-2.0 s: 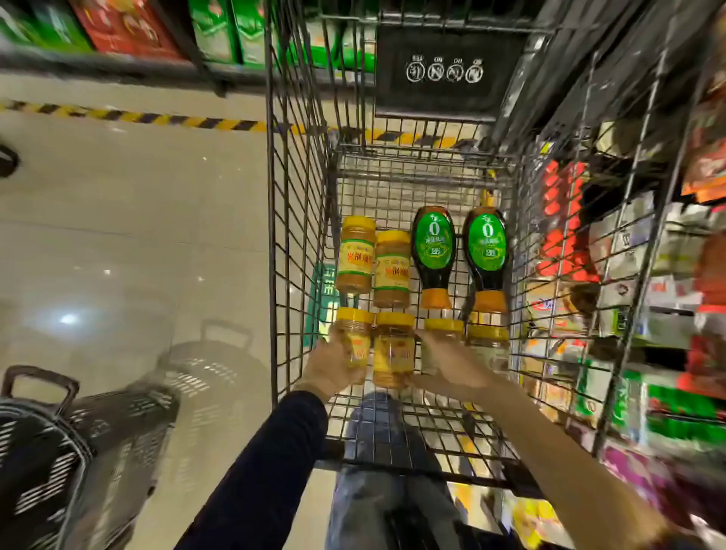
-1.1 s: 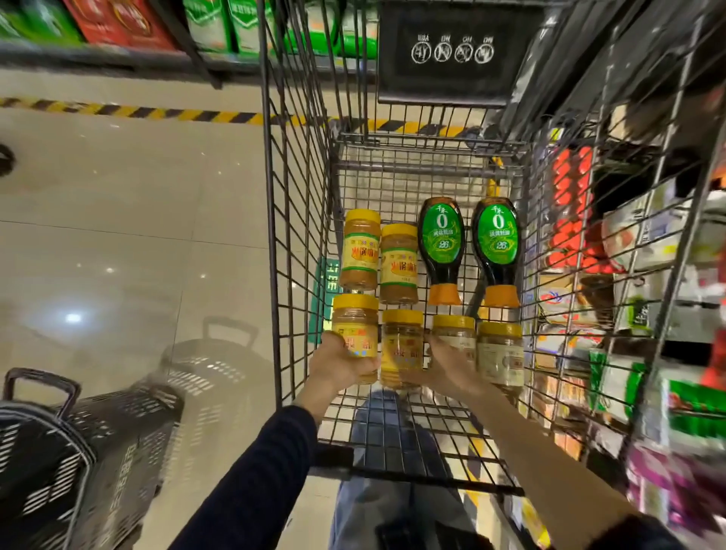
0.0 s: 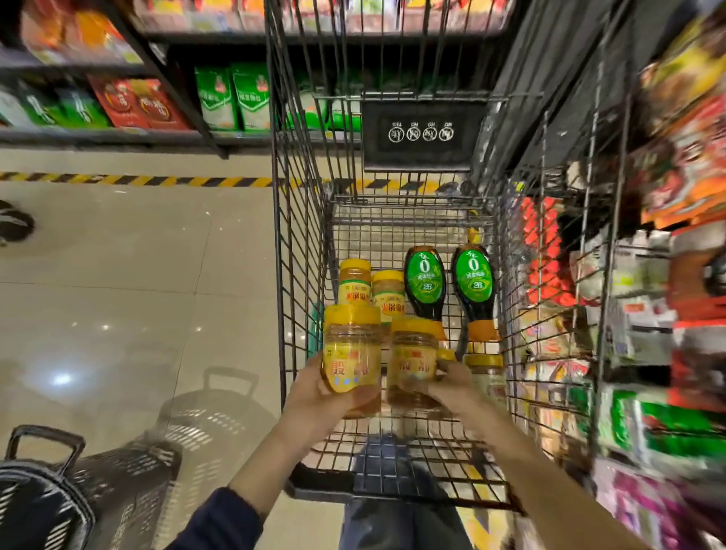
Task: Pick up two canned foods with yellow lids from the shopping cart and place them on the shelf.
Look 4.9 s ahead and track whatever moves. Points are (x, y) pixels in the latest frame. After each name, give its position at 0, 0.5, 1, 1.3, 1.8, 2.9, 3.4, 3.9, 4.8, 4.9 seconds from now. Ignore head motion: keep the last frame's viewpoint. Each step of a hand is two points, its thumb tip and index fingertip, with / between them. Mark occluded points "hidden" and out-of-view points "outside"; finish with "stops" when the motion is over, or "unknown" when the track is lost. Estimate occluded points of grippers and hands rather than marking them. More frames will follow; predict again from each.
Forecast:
yellow-lidded jar with yellow label: (353, 358) (433, 267) hidden hidden hidden hidden hidden hidden hidden hidden
yellow-lidded jar with yellow label: (413, 362) (605, 290) hidden hidden hidden hidden hidden hidden hidden hidden
left hand: (376, 396)/(359, 366) (470, 361)/(426, 270) unknown
right hand: (397, 389)/(411, 371) (587, 372)/(610, 312) unknown

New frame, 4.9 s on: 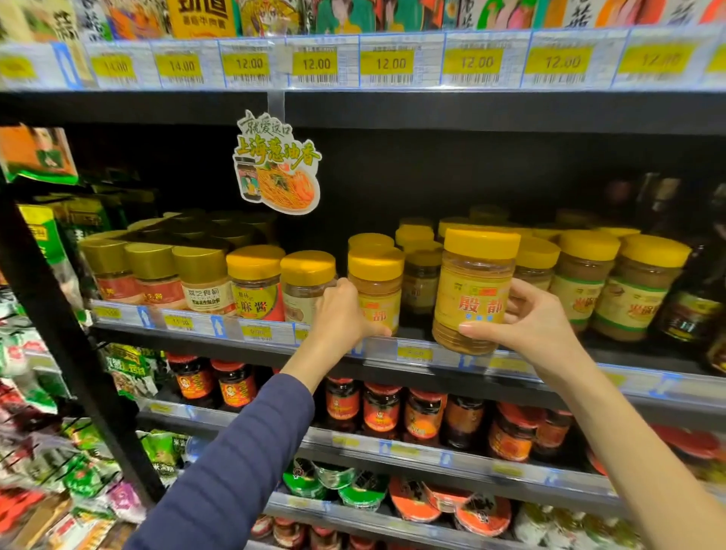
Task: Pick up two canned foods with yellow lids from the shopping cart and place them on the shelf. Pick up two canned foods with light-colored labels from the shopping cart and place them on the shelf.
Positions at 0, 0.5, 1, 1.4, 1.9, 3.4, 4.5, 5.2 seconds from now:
yellow-lidded jar with yellow label: (474, 291) (473, 286) (463, 283) (466, 278) (440, 287) (431, 300) stops
left hand: (394, 329)/(354, 289) (384, 305)/(352, 276) (474, 250)/(450, 210) (491, 240)/(465, 217) (469, 259)/(444, 230) (254, 332)/(259, 286) outside outside
right hand: (461, 330)/(468, 281) (460, 326)/(470, 276) (450, 321)/(459, 273) (450, 316)/(463, 268) (480, 367)/(499, 307) (355, 385)/(358, 339) outside outside

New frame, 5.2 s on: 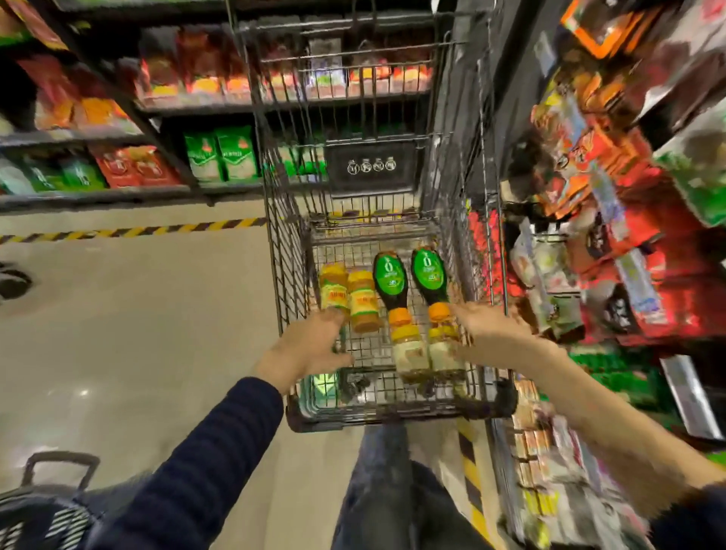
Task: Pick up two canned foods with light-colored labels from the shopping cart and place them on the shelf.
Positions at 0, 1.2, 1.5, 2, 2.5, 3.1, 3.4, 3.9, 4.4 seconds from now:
yellow-lidded jar with cream label: (410, 353) (401, 353) (384, 339) (369, 329) (370, 279) (515, 115) hidden hidden hidden
yellow-lidded jar with cream label: (446, 350) (443, 349) (444, 354) (433, 355) (436, 286) (710, 126) hidden hidden hidden
left hand: (359, 355)/(344, 318) (418, 369)/(410, 355) (395, 360)/(386, 338) (381, 348)/(370, 324) (382, 305)/(364, 274) (553, 206)/(481, 98) unknown
right hand: (449, 347)/(450, 304) (438, 357)/(452, 330) (440, 358)/(453, 344) (422, 367)/(441, 349) (419, 303)/(432, 282) (657, 207)/(723, 98) unknown

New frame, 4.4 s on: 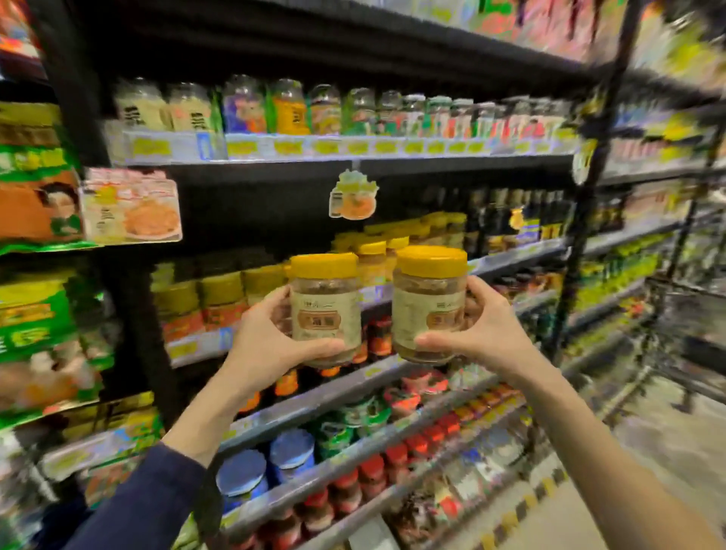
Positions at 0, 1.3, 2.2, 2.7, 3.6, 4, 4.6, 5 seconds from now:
yellow-lidded jar with cream label: (326, 310) (440, 232) (422, 255) (413, 260) (424, 255) stops
yellow-lidded jar with cream label: (429, 304) (504, 217) (484, 224) (476, 228) (468, 233) (468, 234) (461, 236) (448, 246)
left hand: (350, 349)/(321, 290) (462, 244)/(433, 222) (439, 266)/(417, 251) (432, 271)/(406, 259) (446, 242)/(423, 243) (479, 216)/(439, 213) (463, 220)/(437, 214) (459, 237)/(428, 227)
right hand: (417, 343)/(429, 287) (502, 236)/(496, 212) (491, 239)/(470, 220) (481, 243)/(463, 223) (477, 246)/(455, 229) (471, 249)/(459, 228) (475, 254)/(459, 230) (482, 277)/(469, 256)

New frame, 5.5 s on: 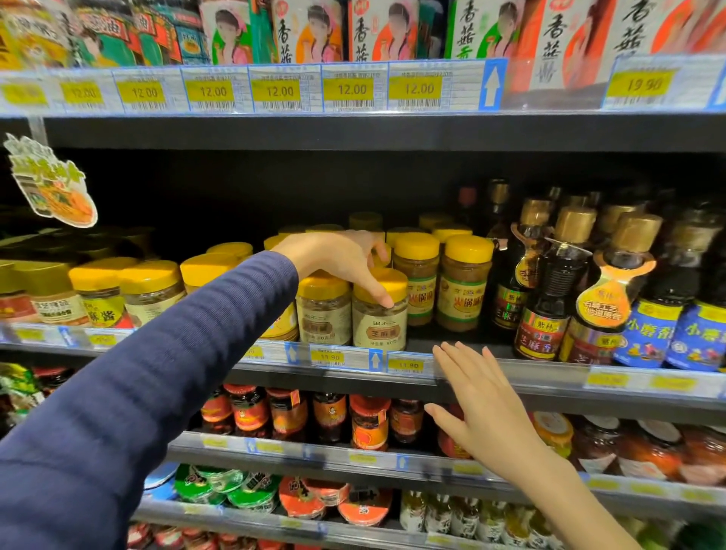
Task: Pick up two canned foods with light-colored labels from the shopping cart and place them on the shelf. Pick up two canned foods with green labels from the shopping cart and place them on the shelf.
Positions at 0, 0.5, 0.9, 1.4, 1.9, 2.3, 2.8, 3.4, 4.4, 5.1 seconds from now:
left hand: (394, 304)/(388, 258) (329, 329)/(330, 282) (15, 480)/(38, 406) unknown
right hand: (432, 425)/(443, 365) (421, 403)/(432, 344) (240, 431)/(248, 367) outside outside outside outside outside outside outside

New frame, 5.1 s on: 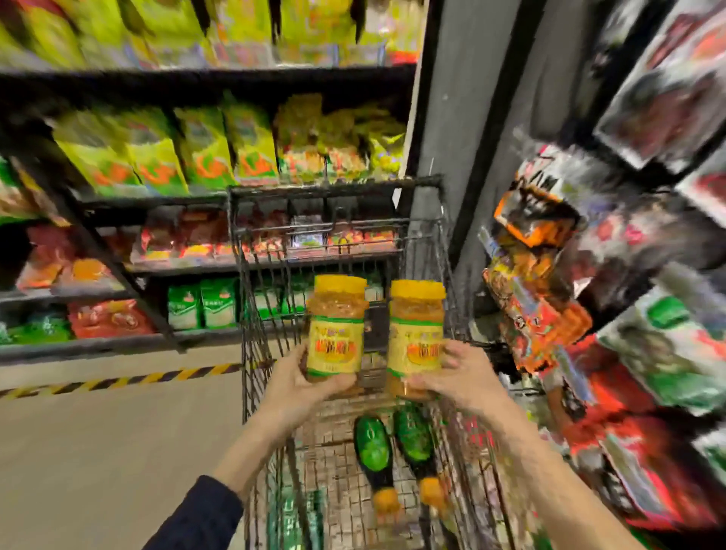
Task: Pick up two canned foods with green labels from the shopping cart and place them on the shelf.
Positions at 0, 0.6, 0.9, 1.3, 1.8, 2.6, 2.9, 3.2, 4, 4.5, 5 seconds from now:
yellow-lidded jar with green-edged label: (337, 335) outside hidden hidden hidden hidden hidden hidden hidden hidden hidden
left hand: (352, 386)/(337, 353) outside unknown

